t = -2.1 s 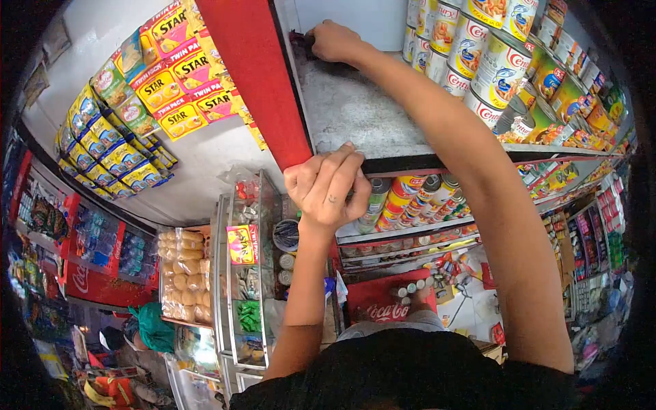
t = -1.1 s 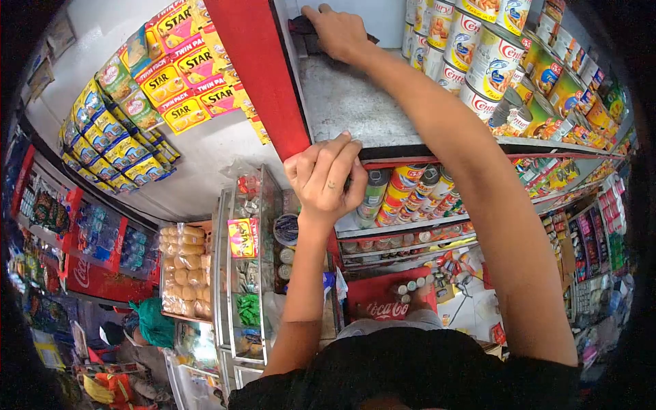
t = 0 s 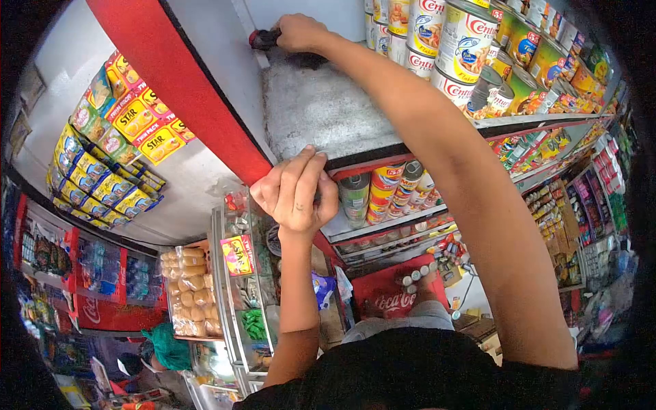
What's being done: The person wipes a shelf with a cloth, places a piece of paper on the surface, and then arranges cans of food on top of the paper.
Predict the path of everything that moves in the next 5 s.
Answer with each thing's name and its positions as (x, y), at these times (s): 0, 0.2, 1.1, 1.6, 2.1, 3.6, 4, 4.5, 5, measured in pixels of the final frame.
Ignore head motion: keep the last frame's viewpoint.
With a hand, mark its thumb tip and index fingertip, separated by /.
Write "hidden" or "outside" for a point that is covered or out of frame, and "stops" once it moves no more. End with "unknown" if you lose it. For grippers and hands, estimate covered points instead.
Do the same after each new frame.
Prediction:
dark grey cloth with red trim: (282, 47) (270, 63) (307, 54) (335, 47) (337, 53) (312, 73) (306, 89) (303, 90) (311, 104)
right hand: (281, 49)/(277, 45) (278, 58)/(278, 52) (312, 46)/(308, 39) (330, 41)/(326, 33) (327, 42)/(329, 43) (273, 73)/(271, 73) (275, 83)/(272, 81) (274, 85)/(268, 81) (280, 91)/(268, 90)

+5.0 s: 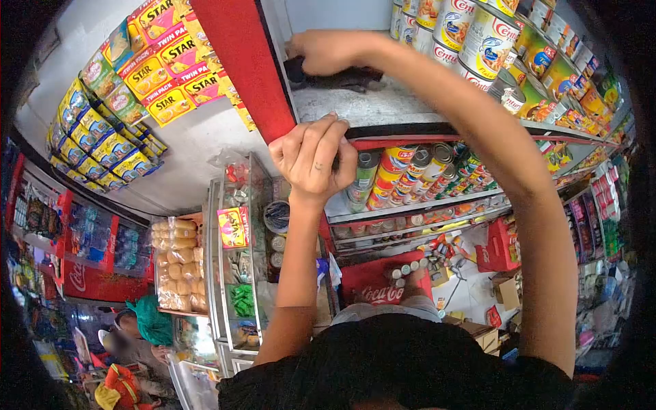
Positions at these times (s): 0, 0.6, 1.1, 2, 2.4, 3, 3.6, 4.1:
dark grey cloth with red trim: (334, 78) (339, 78) (343, 91) (363, 87) (346, 81) (370, 100) (433, 119) (416, 276)
left hand: (337, 138)/(342, 124) (336, 140)/(344, 125) (336, 142)/(340, 126) (326, 141)/(338, 125) (326, 143)/(338, 127) (329, 141)/(332, 126) (329, 141)/(332, 127) (422, 243)/(429, 230)
right hand: (305, 61)/(292, 59) (318, 64)/(306, 63) (329, 90)/(309, 92) (362, 87)/(340, 97) (349, 75)/(316, 82) (385, 105)/(358, 101) (446, 113)/(412, 104) (415, 269)/(413, 261)

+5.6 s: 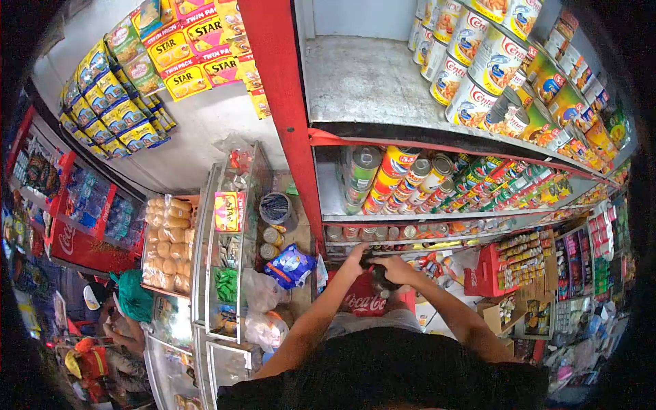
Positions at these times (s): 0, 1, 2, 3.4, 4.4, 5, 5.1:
dark grey cloth with red trim: (379, 275) (349, 39) (372, 59) (402, 94) (343, 86) (330, 77) (335, 74)
left hand: (365, 241)/(371, 245) (345, 137)/(354, 117) (345, 132)/(353, 116) (344, 133)/(354, 116) (338, 145)/(345, 128) (337, 155)/(337, 138) (335, 158)/(329, 144)
right hand: (386, 270)/(369, 259) (348, 37)/(338, 33) (393, 67)/(387, 63) (416, 80)/(391, 71) (363, 94)/(331, 76) (341, 97)/(324, 76) (348, 93)/(332, 82)

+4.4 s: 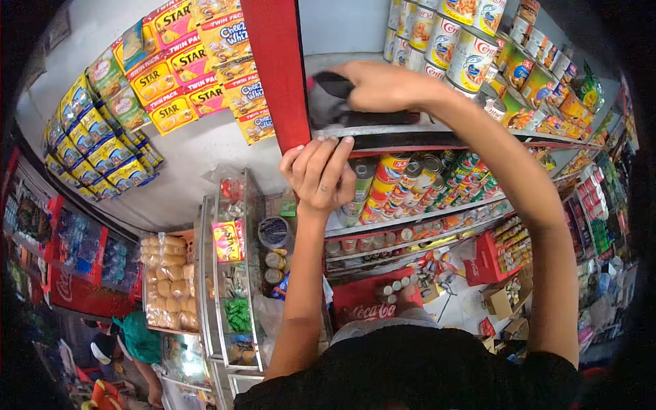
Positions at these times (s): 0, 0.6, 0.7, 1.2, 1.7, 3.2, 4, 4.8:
dark grey cloth with red trim: (338, 102) (324, 96) (329, 92) (329, 91) (322, 97) (300, 69) (319, 105) (332, 104)
left hand: (341, 159)/(346, 142) (340, 169)/(341, 153) (339, 172)/(334, 159) (324, 167)/(315, 150) (308, 134)/(293, 124) (316, 119)/(283, 112) (306, 117)/(274, 100) (308, 117)/(290, 100)
right hand: (358, 109)/(325, 94) (338, 114)/(317, 95) (343, 109)/(326, 100) (333, 109)/(329, 113) (327, 114)/(318, 108) (311, 78)/(309, 74) (334, 107)/(329, 105) (344, 106)/(341, 104)

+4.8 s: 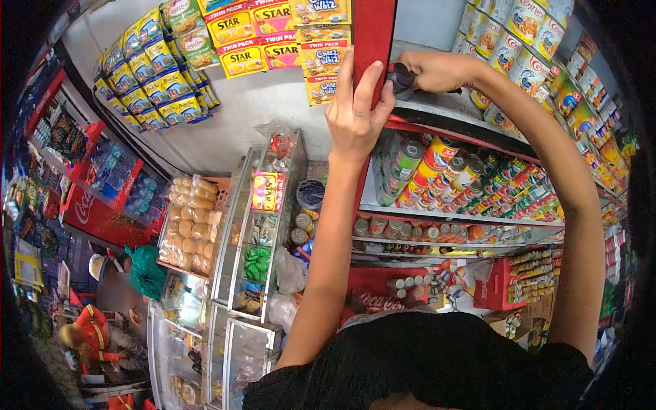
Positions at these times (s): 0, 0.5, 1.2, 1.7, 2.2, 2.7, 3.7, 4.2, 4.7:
dark grey cloth with red trim: (403, 81) (423, 89) (451, 174) (460, 285) (456, 274) (451, 297) (489, 212) (385, 64) (394, 86)
left hand: (384, 84)/(376, 62) (386, 84)/(373, 65) (388, 86)/(372, 68) (386, 95)/(380, 81) (455, 270)/(462, 255) (474, 254)/(473, 255) (484, 202)/(482, 191) (373, 115)/(366, 90) (379, 117)/(371, 90)
right hand: (413, 85)/(411, 84) (429, 88)/(429, 85) (475, 180)/(455, 162) (467, 273)/(470, 265) (459, 268)/(457, 264) (454, 287)/(456, 282) (495, 221)/(496, 204) (399, 66)/(374, 58) (412, 99)/(397, 98)

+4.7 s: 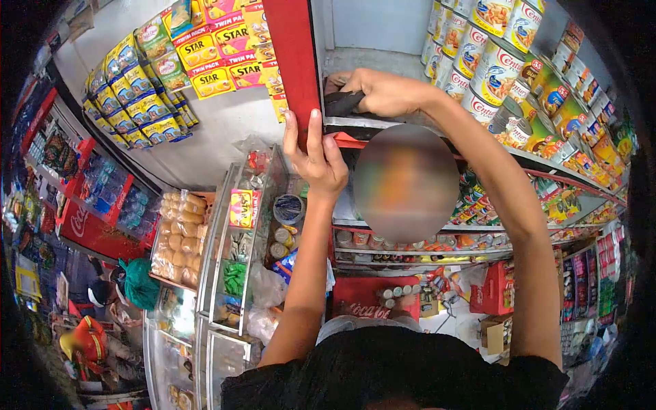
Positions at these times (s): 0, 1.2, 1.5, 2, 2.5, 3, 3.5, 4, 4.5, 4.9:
dark grey cloth with red trim: (342, 101) (399, 61) (383, 58) (403, 95) (369, 57) (337, 89) (362, 129) (404, 102) (384, 48) (361, 54)
left hand: (323, 137)/(310, 111) (324, 133)/(313, 110) (326, 134)/(314, 112) (327, 134)/(315, 111) (325, 134)/(315, 112) (323, 135)/(316, 113) (317, 139)/(313, 115) (314, 131)/(310, 108) (326, 107)/(282, 76) (324, 107)/(276, 73)
right hand: (362, 113)/(348, 114) (408, 52)/(404, 51) (390, 55)/(389, 53) (410, 78)/(396, 74) (373, 52)/(368, 42) (353, 90)/(340, 85) (410, 124)/(378, 114) (436, 115)/(411, 102) (377, 33)/(377, 29) (338, 43)/(334, 43)

